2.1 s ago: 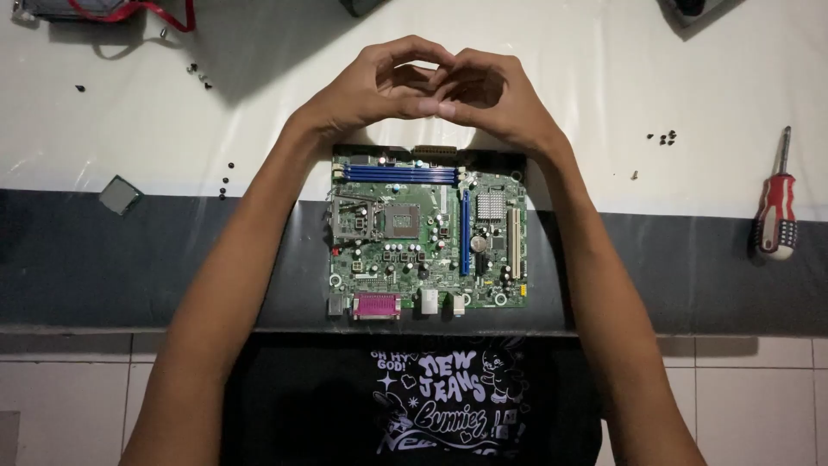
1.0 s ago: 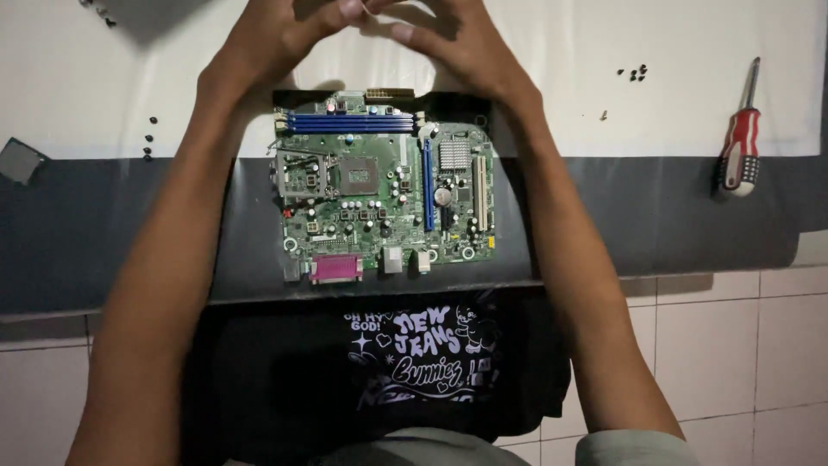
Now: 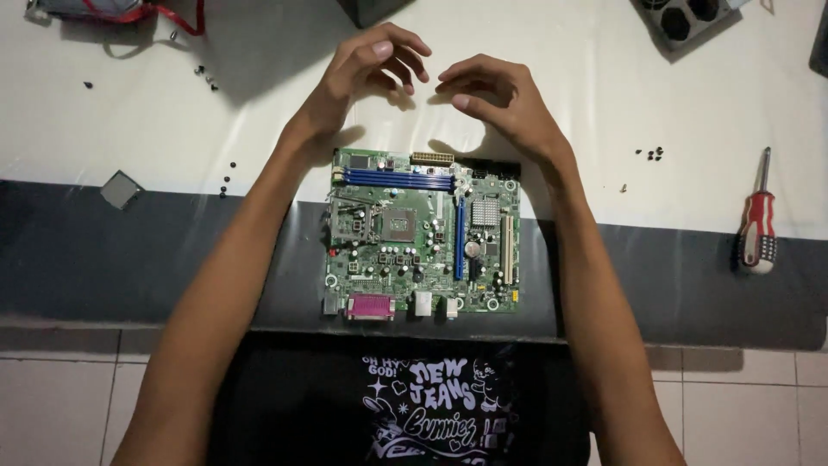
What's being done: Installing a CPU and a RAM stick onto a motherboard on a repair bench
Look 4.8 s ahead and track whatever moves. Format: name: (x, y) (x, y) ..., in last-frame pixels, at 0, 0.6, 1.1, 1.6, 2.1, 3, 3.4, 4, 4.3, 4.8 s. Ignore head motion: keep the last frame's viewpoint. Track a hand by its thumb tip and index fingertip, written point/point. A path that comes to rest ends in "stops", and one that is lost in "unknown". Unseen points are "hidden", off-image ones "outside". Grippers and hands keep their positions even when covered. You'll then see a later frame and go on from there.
square CPU chip: (120, 190) (120, 190) (120, 190) (125, 197) (346, 267) (422, 90) (426, 97) stops
left hand: (391, 50)/(428, 60) (355, 219)/(373, 189) (141, 208)/(80, 167) (137, 207)/(90, 169) (348, 296)/(304, 225) (414, 73)/(428, 68) (417, 87)/(436, 70) (424, 107)/(438, 79) (420, 100)/(437, 78) (422, 121)/(435, 75)
right hand: (450, 98)/(440, 81) (455, 89)/(448, 75) (457, 87)/(449, 76) (457, 84)/(450, 75) (460, 85)/(455, 77) (441, 97)/(434, 79) (437, 102)/(434, 90) (438, 99)/(437, 94) (432, 112)/(435, 95) (430, 127)/(435, 94)

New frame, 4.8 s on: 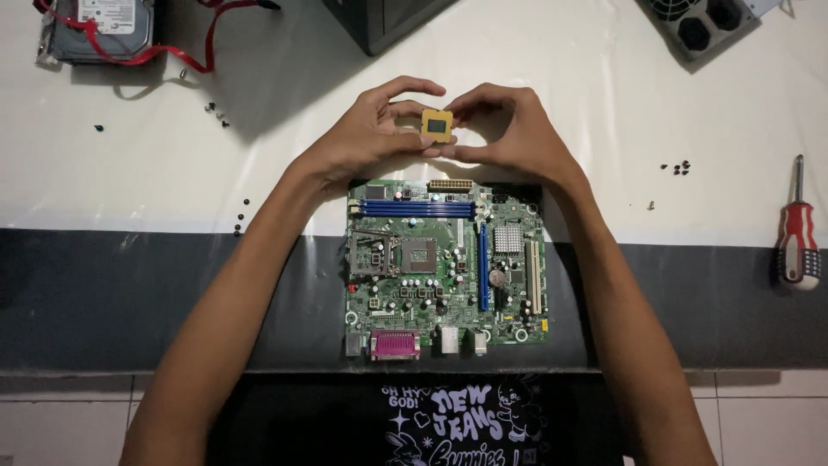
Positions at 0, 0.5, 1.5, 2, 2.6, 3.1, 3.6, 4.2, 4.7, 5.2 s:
square CPU chip: (436, 126) (437, 119) (436, 240) (422, 255) stops
left hand: (434, 145)/(445, 97) (435, 138)/(444, 96) (429, 121)/(442, 95) (429, 124)/(440, 98) (430, 127)/(441, 99) (431, 129)/(440, 99) stops
right hand: (441, 150)/(445, 116) (443, 145)/(441, 105) (431, 269)/(429, 230) (412, 278)/(422, 252) (416, 281)/(428, 259) (413, 281)/(421, 268) (413, 280)/(422, 263) (412, 280)/(422, 256) (410, 280)/(419, 252) (412, 280)/(419, 249)

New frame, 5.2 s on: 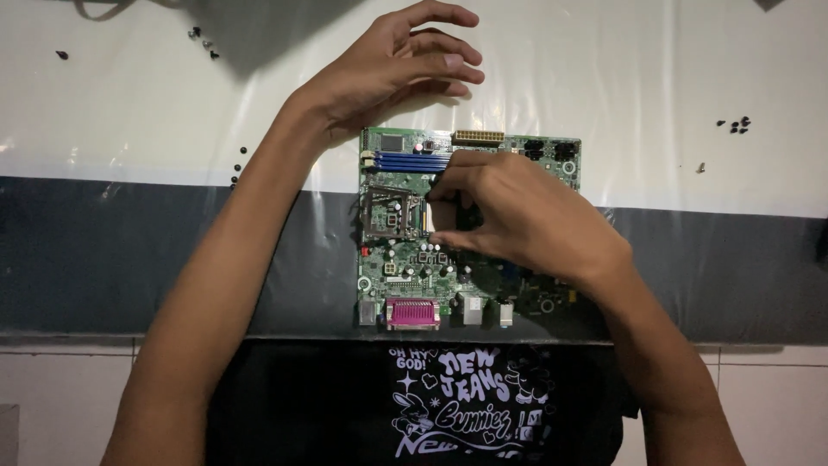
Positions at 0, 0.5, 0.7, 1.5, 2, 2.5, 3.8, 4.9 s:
left hand: (467, 70)/(477, 28) (468, 70)/(476, 28) (466, 71)/(476, 28) (457, 136)/(486, 74) (446, 189)/(493, 125) (442, 204)/(492, 133) (452, 216)/(493, 131) (437, 47)/(428, 20)
right hand: (432, 244)/(440, 210) (451, 247)/(442, 199) (476, 188)/(479, 154) (549, 16)/(558, 52) (552, 14)/(563, 47) (553, 13)/(566, 38) (556, 9)/(592, 38) (552, 11)/(564, 37)

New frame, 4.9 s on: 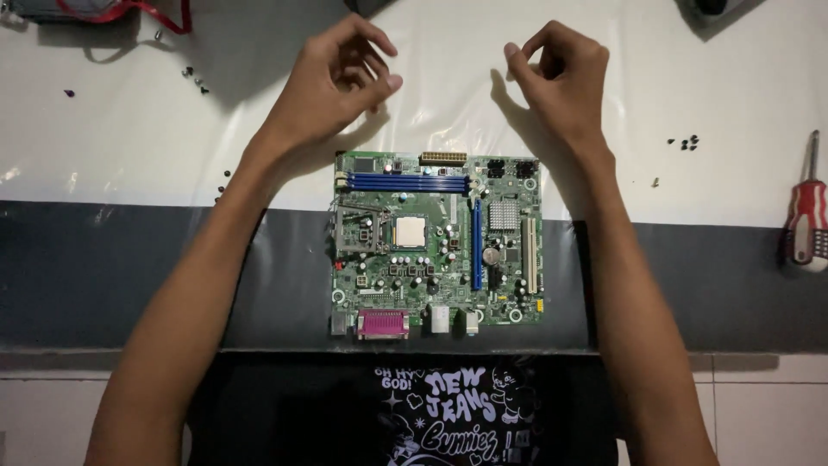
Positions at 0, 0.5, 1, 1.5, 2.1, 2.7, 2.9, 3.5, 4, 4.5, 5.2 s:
metal CPU socket load plate: (356, 230) (356, 233) (411, 233) (411, 233) (413, 236) (411, 242) (412, 242) (412, 241) (412, 231) stops
thin metal socket lever: (354, 207) (354, 211) (381, 210) (381, 210) hidden hidden hidden hidden (371, 223) (379, 217) (388, 217)
left hand: (400, 78)/(391, 56) (335, 208)/(400, 149) (395, 199)/(431, 140) (431, 195)/(448, 154) (437, 220)/(446, 179) (436, 232)/(451, 195) (436, 232)/(450, 200) (423, 216)/(443, 199) (368, 243)/(397, 195) (370, 220)/(408, 173) (403, 181)/(422, 120)

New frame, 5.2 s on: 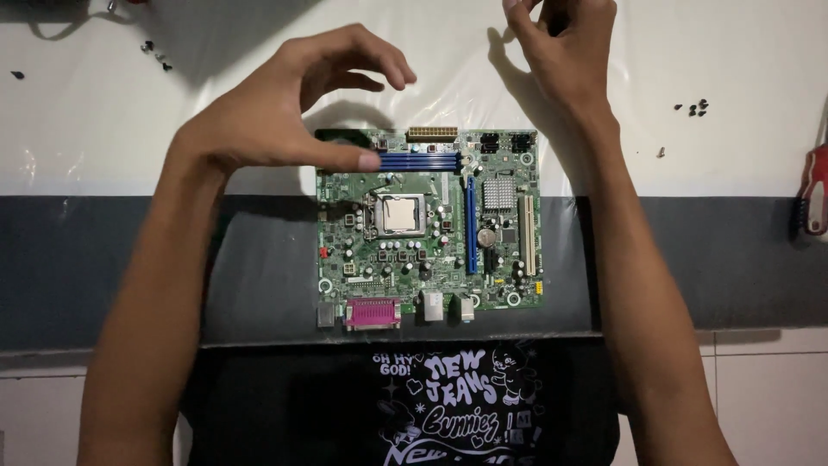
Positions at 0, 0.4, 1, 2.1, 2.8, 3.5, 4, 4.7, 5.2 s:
thin metal socket lever: (370, 201) (384, 199) (390, 197) (401, 193) (422, 190) (404, 189) (404, 189) (404, 189) (417, 189)
left hand: (385, 160)/(402, 89) (393, 182)/(421, 112) (397, 177)/(419, 112) (422, 183)/(415, 141) (414, 182)/(405, 155) (348, 48)/(319, 53) (328, 55)/(307, 50) (347, 59)/(327, 61) (416, 182)/(428, 153)
right hand: (499, 11)/(515, 22) (499, 9)/(515, 19) (499, 5)/(512, 16) (492, 4)/(511, 24) (494, 8)/(511, 32) (498, 6)/(512, 27) (494, 9)/(505, 34) (492, 13)/(505, 36) (499, 4)/(510, 31)

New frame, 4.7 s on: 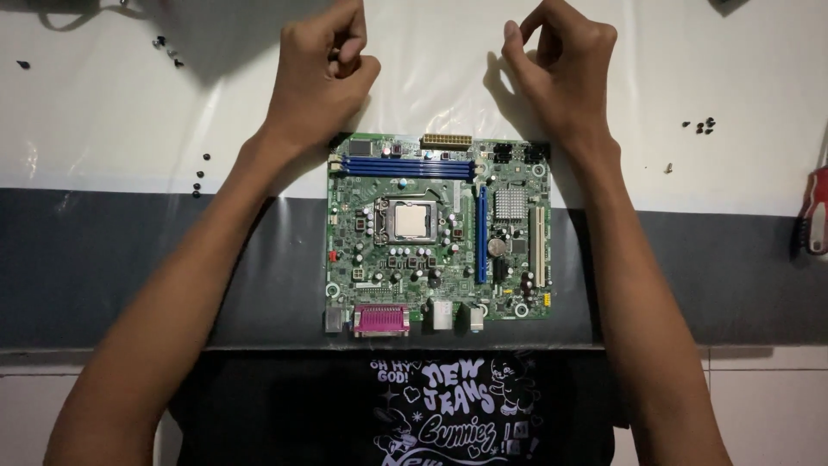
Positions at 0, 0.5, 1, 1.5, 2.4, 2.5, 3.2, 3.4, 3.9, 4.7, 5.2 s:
left hand: (364, 63)/(345, 64) (430, 189)/(445, 161) (358, 59)/(361, 56) (335, 69)/(340, 71) (333, 51)/(329, 59) (332, 50)/(329, 55) (335, 46)/(336, 57) (349, 51)/(347, 60) (364, 139)/(366, 88) (343, 177)/(359, 118) (340, 175)/(357, 119)
right hand: (510, 25)/(522, 48) (517, 16)/(526, 43) (514, 16)/(528, 44) (517, 15)/(531, 47) (519, 13)/(530, 41) (520, 13)/(530, 42) (521, 13)/(531, 39) (521, 10)/(530, 37) (487, 137)/(473, 90) (474, 173)/(456, 107) (475, 174)/(459, 115)

